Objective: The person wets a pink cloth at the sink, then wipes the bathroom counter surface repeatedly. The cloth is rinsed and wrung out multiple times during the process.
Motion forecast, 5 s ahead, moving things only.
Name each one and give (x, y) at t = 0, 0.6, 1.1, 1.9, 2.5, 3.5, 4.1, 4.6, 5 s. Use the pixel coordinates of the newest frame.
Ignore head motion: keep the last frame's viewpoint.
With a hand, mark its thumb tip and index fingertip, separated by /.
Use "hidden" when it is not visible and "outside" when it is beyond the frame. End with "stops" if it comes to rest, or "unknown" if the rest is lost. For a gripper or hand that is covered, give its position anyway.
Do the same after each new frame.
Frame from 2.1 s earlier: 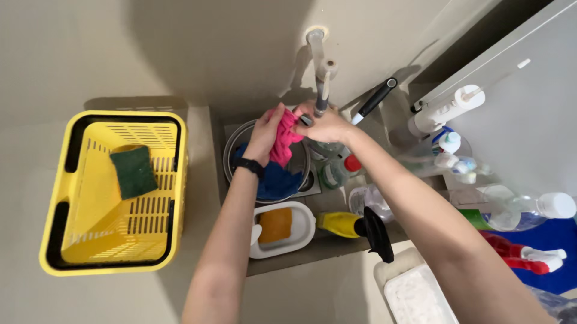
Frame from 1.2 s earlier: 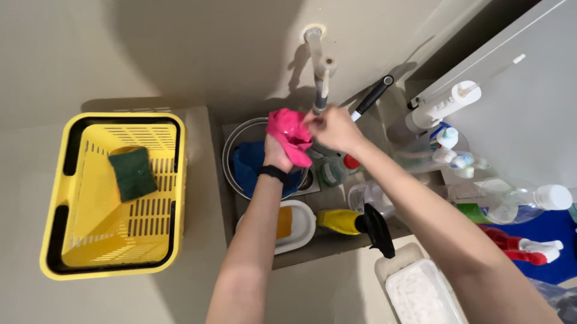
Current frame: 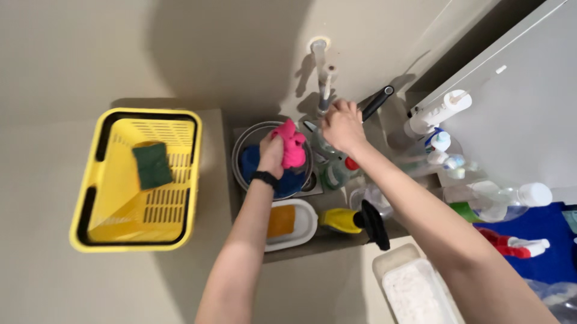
pink cloth: (291, 144) (270, 163) (274, 151) (273, 155) (282, 150) (291, 147) (293, 143) (293, 151) (303, 138)
left hand: (284, 129)/(287, 126) (255, 148)/(264, 139) (261, 142)/(271, 147) (261, 142)/(271, 145) (274, 141)/(277, 135) (277, 120)/(285, 126) (284, 115)/(286, 119) (297, 145)/(300, 138) (295, 124)/(302, 122)
right hand: (324, 118)/(326, 111) (283, 146)/(270, 147) (267, 142)/(274, 158) (289, 132)/(289, 144) (292, 138)/(284, 137) (318, 121)/(322, 120) (303, 138)/(311, 128) (300, 127)/(298, 124) (338, 98)/(338, 96)

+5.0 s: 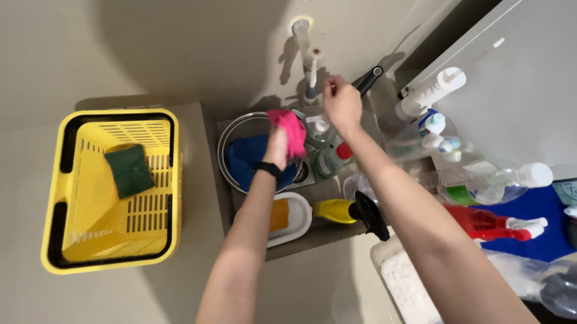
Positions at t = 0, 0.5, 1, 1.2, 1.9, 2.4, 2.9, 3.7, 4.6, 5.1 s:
pink cloth: (291, 131) (295, 135) (287, 128) (284, 126) (297, 138) (266, 149) (268, 155) (274, 158) (279, 149) (151, 318)
left hand: (283, 116)/(290, 114) (279, 111)/(290, 116) (259, 104)/(278, 106) (256, 105)/(273, 110) (291, 114)/(294, 123) (243, 133)/(260, 131) (253, 141)/(257, 141) (266, 143)/(272, 151) (288, 161)/(276, 153) (131, 321)/(136, 304)
right hand: (326, 88)/(326, 85) (308, 112)/(314, 107) (312, 107)/(318, 108) (310, 107)/(318, 110) (308, 109)/(317, 108) (302, 130)/(288, 133) (281, 134)/(277, 139) (265, 142)/(271, 164) (279, 148)/(272, 142) (180, 268)/(167, 262)

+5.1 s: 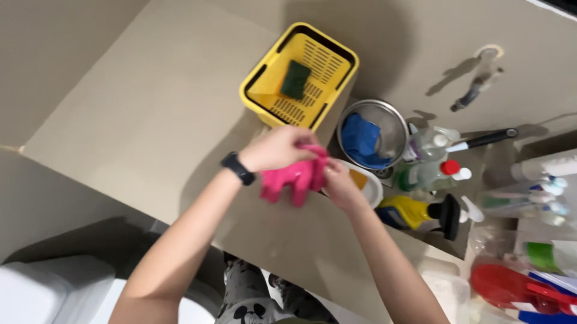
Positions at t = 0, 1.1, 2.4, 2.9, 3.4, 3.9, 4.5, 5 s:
pink cloth: (294, 176) (223, 174) (276, 160) (266, 154) (293, 155) (307, 91) (246, 117) (340, 87)
yellow plastic basket with sponge: (299, 79) (341, 110) (409, 144) (403, 134) stops
left hand: (314, 155)/(315, 150) (257, 189)/(244, 158) (268, 161)/(254, 132) (218, 147)/(210, 129) (208, 137)/(204, 123) (207, 132)/(205, 120) (212, 127)/(210, 113) (195, 125)/(193, 113)
right hand: (317, 163)/(308, 155) (358, 136)/(387, 127) (420, 160)/(446, 155) (242, 165)/(241, 139) (264, 165)/(272, 137) (290, 97)/(305, 72) (220, 130)/(225, 103) (327, 82)/(349, 70)

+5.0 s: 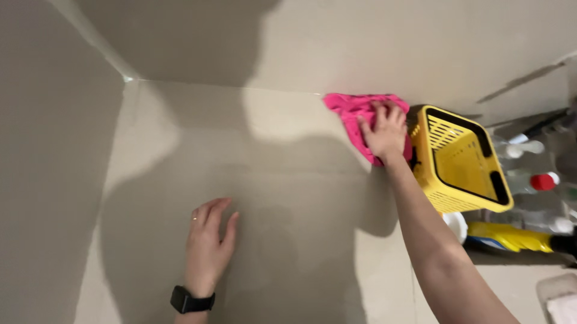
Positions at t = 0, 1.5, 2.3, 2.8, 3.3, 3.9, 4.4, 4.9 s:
pink cloth: (370, 121) (342, 150) (347, 215) (467, 60) (499, 37) outside (463, 66) (463, 21)
left hand: (234, 215)/(228, 200) (246, 199)/(234, 179) (356, 150)/(349, 148) (451, 38)/(439, 38) (460, 55)/(484, 25) (359, 5)/outside (424, 82)/(454, 67) (421, 37)/(457, 6)
right hand: (356, 120)/(374, 101) (309, 171)/(322, 137) (388, 196)/(394, 198) (509, 57)/(514, 59) (514, 38)/outside (388, 13)/outside (464, 73)/(507, 72) (470, 30)/(521, 31)

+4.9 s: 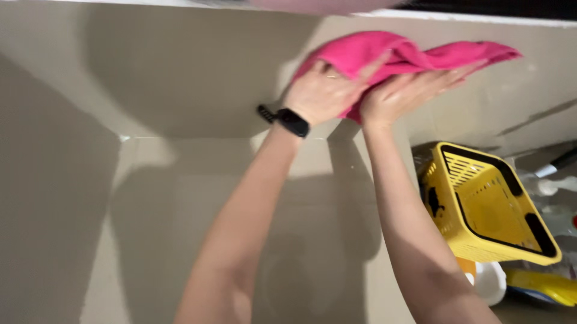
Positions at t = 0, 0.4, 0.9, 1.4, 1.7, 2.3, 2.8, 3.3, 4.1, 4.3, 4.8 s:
pink cloth: (392, 65) (171, 67) (152, 95) (89, 64) (173, 111) (400, 78) (202, 67) (216, 69) (384, 111) (335, 116) (323, 87)
left hand: (354, 84)/(380, 53) (166, 71)/(114, 36) (169, 101)/(127, 86) (104, 71)/(60, 54) (178, 116)/(154, 112) (386, 98)/(390, 63) (195, 68)/(136, 44) (211, 67)/(147, 46) (358, 128)/(379, 116) (313, 135)/(330, 122) (291, 107)/(313, 82)
right hand: (404, 71)/(454, 68) (195, 77)/(208, 45) (185, 111)/(152, 88) (111, 85)/(73, 52) (191, 122)/(157, 107) (412, 91)/(462, 82) (229, 83)/(227, 48) (250, 90)/(237, 56) (379, 127)/(399, 132) (340, 127)/(359, 132) (332, 99)/(369, 103)

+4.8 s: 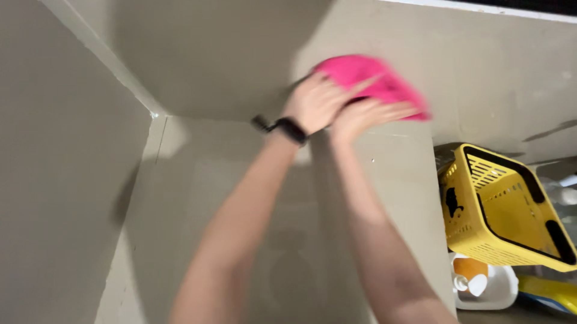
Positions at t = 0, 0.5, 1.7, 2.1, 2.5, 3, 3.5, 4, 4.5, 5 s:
pink cloth: (371, 83) (238, 73) (184, 227) outside outside outside outside outside outside (33, 222)
left hand: (339, 99)/(366, 75) (241, 85)/(181, 39) (190, 245)/(181, 234) outside outside outside outside outside outside outside
right hand: (379, 95)/(412, 103) (256, 82)/(269, 46) (232, 230)/(218, 217) (171, 319)/(163, 319) outside outside outside outside outside outside

